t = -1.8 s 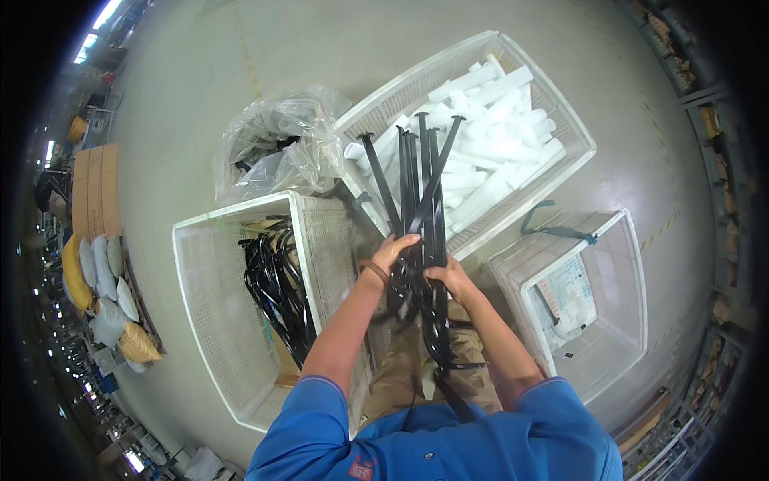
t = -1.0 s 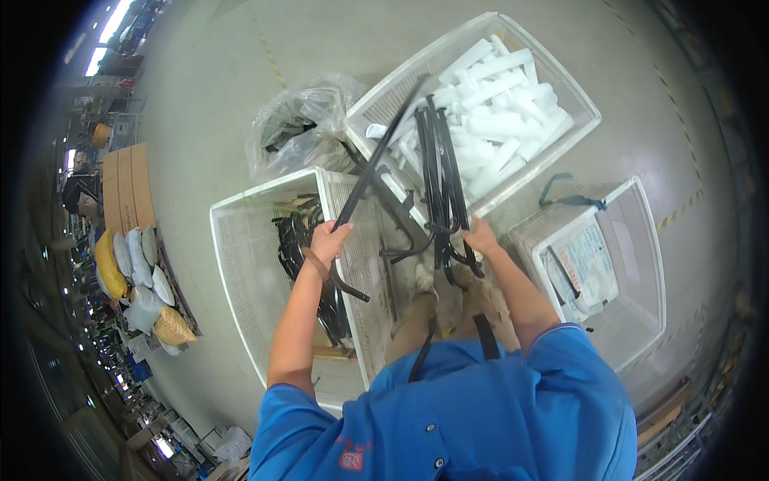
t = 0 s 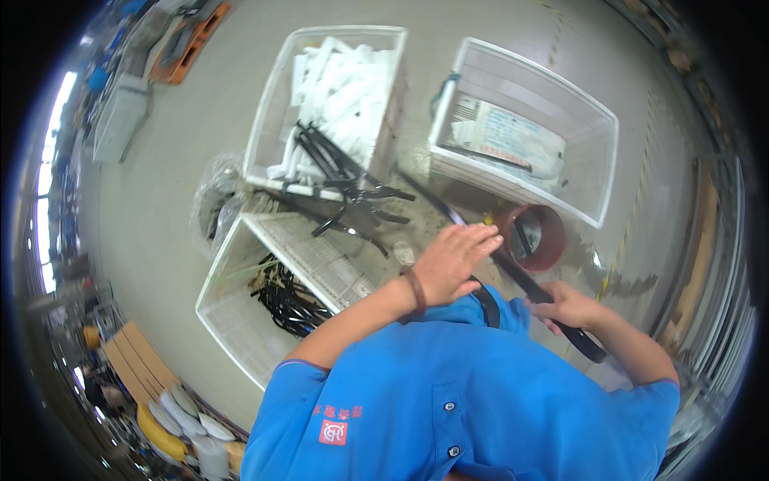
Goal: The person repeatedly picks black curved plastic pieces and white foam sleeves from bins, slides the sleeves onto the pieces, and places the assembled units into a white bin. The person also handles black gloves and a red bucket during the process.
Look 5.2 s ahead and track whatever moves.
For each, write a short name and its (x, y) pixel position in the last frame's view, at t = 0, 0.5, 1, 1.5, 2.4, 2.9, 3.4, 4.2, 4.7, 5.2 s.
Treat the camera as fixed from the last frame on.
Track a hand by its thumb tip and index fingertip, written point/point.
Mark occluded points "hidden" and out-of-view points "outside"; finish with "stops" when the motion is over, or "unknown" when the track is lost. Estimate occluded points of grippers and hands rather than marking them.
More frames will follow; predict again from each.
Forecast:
black curved tube: (502, 261) (494, 252) (432, 212) (443, 201) (589, 219) (611, 240) (613, 288) (625, 300) (569, 305) (463, 278)
black foam sleeve: (524, 237) (524, 237) (518, 246) (533, 243) (634, 257) (653, 269) (654, 303) (688, 256) (658, 242) (506, 171)
left hand: (476, 284)/(497, 243) (474, 241)/(479, 235) (419, 219)/(419, 217) (445, 211)/(442, 209) (586, 231)/(587, 211) (609, 254)/(609, 232) (614, 303)/(612, 285) (625, 325)/(620, 307) (572, 344)/(565, 338) (489, 287)/(487, 285)
right hand: (529, 311)/(529, 308) (557, 251)/(556, 248) (511, 238)/(511, 228) (522, 258)/(523, 247) (626, 273)/(638, 255) (643, 277)/(655, 258) (648, 310)/(635, 292) (673, 259)/(678, 235) (656, 258)/(642, 243) (490, 207)/(485, 201)

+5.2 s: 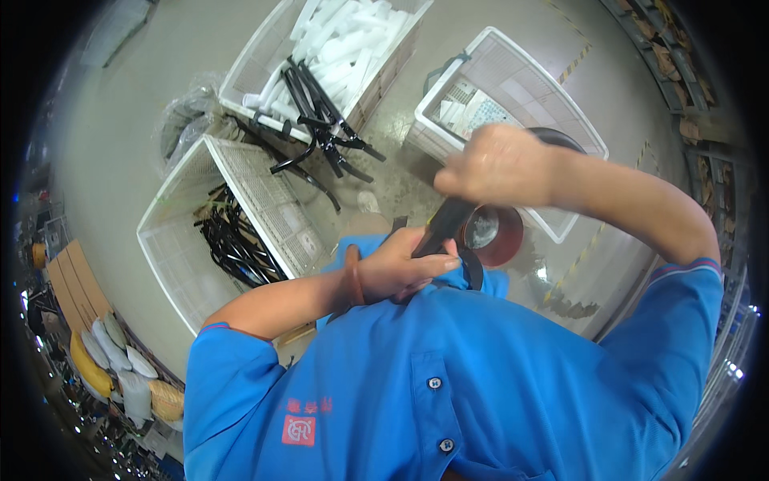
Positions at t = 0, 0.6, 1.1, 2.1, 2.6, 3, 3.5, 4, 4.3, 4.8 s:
black curved tube: (428, 247) (341, 128) (310, 88) (256, 92) (302, 162) (364, 161) (471, 145) (483, 158) (491, 135) (554, 161)
black foam sleeve: (505, 150) (357, 106) (307, 72) (253, 54) (307, 99) (373, 98) (481, 115) hidden hidden hidden
white foam sleeve: hidden hidden hidden (394, 10) (396, 50) (487, 50) (510, 57) (551, 79) (563, 90) (628, 225)
left hand: (455, 263)/(451, 260) (360, 125)/(364, 131) (316, 87)/(324, 89) (247, 102)/(273, 104) (306, 167)/(326, 179) (366, 160)/(382, 177) (496, 161)/(482, 166) (515, 171)/(503, 170) (514, 156)/(503, 152) (394, 149)/(388, 138)
right hand: (475, 182)/(471, 174) (374, 104)/(367, 97) (330, 61)/(309, 53) (389, 23)/(371, 2) (395, 72)/(381, 50) (425, 66)/(402, 25) (537, 70)/(522, 47) (508, 107)/(513, 104) (506, 126)/(507, 121) (600, 203)/(601, 191)

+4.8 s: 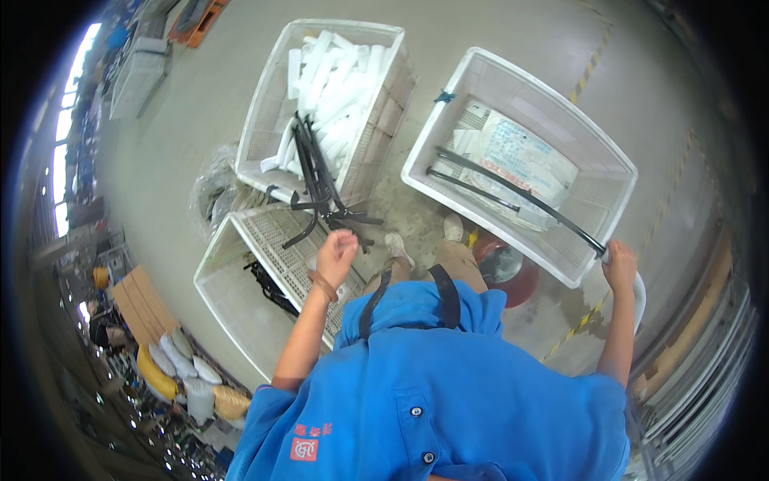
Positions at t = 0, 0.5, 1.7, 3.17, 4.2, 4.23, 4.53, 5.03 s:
black curved tube: (553, 213) (494, 186) hidden hidden hidden hidden hidden hidden
black curved tube: hidden hidden (313, 198) (190, 127) hidden hidden hidden hidden
white foam sleeve: (636, 289) (539, 223) hidden hidden hidden hidden hidden hidden
clear plastic bag: (219, 190) (219, 190) (219, 190) (219, 190) (227, 192) (226, 192) (242, 192) (222, 191)
left hand: (356, 248)/(351, 236) (345, 317)/(342, 314) (307, 279)/(295, 274) (275, 268)/(272, 268) (258, 205)/(264, 197) (259, 205)/(265, 197) (231, 192)/(238, 193) (218, 200)/(217, 200)
right hand: (606, 260)/(607, 246) (541, 217)/(542, 203) (293, 206)/(294, 199) (118, 71)/(123, 74) (238, 175)/(237, 175) (229, 189)/(227, 190) (238, 180)/(241, 177) (189, 174)/(187, 165)

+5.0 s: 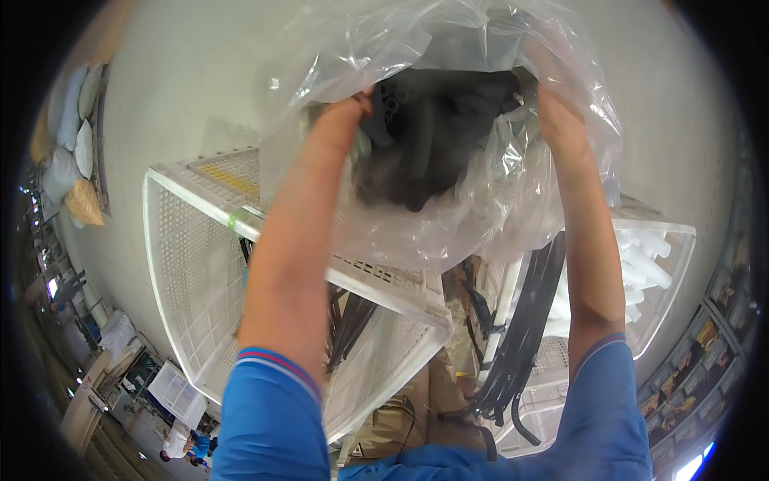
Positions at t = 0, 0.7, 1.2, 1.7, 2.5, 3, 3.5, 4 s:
clear plastic bag: (439, 132) (431, 140) (443, 149) (443, 151) (448, 155) (450, 151) (455, 161) (451, 162)
left hand: (376, 77)/(368, 63) (374, 86)/(371, 85) (426, 132)/(391, 118) (417, 137)/(393, 126) (424, 148)/(404, 123) (432, 128)/(411, 125) (457, 148)/(423, 147) (456, 157)/(414, 148)
right hand: (540, 77)/(537, 27) (450, 98)/(451, 77) (464, 100)/(472, 82) (490, 89)/(500, 78) (509, 140)/(517, 134) (489, 121)/(498, 116) (501, 137)/(507, 134) (499, 138)/(500, 139)

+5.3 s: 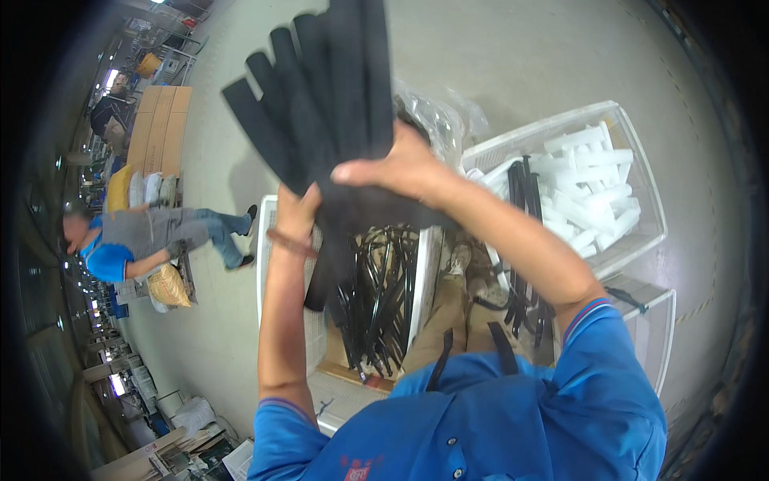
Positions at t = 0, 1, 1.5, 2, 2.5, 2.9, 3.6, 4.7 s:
large bunch of black foam sleeves: (334, 138) outside (540, 430) stops
black foam sleeve: hidden hidden hidden hidden hidden (355, 304) (319, 323) (420, 123)
left hand: (317, 172)/(316, 154) outside/(516, 465) (553, 421)/(549, 405) (467, 443)/(474, 435) (415, 392)/(396, 378) (422, 389)/(413, 377) (421, 398)/(414, 382) (396, 152)/(384, 153)
right hand: (336, 173)/(348, 126) outside/(512, 478) (543, 436)/(529, 429) (500, 441)/(513, 439) (454, 428)/(454, 420) (378, 306)/(374, 301) (341, 327)/(324, 312) (414, 112)/(419, 109)

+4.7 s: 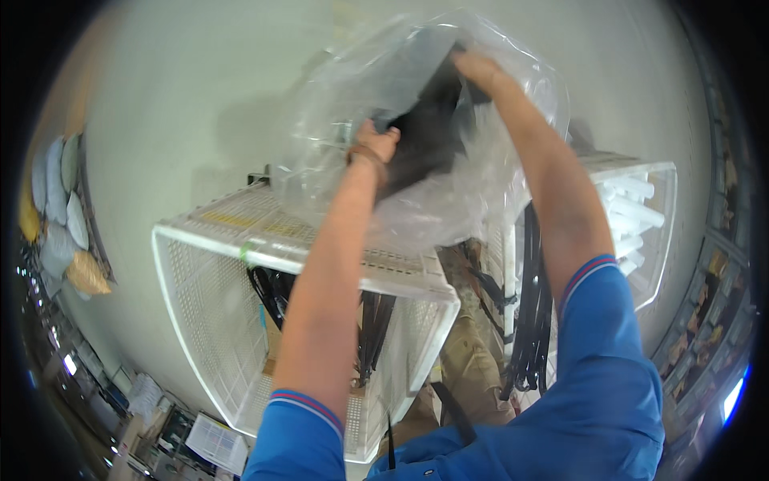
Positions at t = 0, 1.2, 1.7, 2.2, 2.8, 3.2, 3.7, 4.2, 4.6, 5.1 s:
large bunch of black foam sleeves: (500, 415) (500, 415) (500, 415) (500, 415) (500, 415) (500, 415) (479, 392) (456, 382) (478, 389) (470, 388)
small bunch of black foam sleeves: hidden (393, 221) (333, 167) (325, 417) (529, 478) (510, 455) hidden hidden hidden hidden
small bunch of black foam sleeves: hidden hidden (405, 224) (574, 289) (546, 474) (515, 452) hidden hidden hidden hidden
left hand: (394, 129)/(367, 121) (411, 229)/(397, 214) (354, 166)/(351, 152) (363, 439)/(345, 379) outside/(521, 475) (428, 432)/(431, 424) (434, 428)/(440, 417) (445, 430)/(450, 422) (439, 426)/(442, 420) (440, 426)/(442, 419)
right hand: (445, 71)/(449, 64) (440, 140)/(468, 119) (422, 234)/(422, 227) (557, 299)/(554, 266) (530, 480)/(537, 469) (509, 453)/(523, 452) (474, 391)/(487, 389) (469, 373)/(476, 373) (476, 382)/(484, 383) (471, 380)/(476, 376)

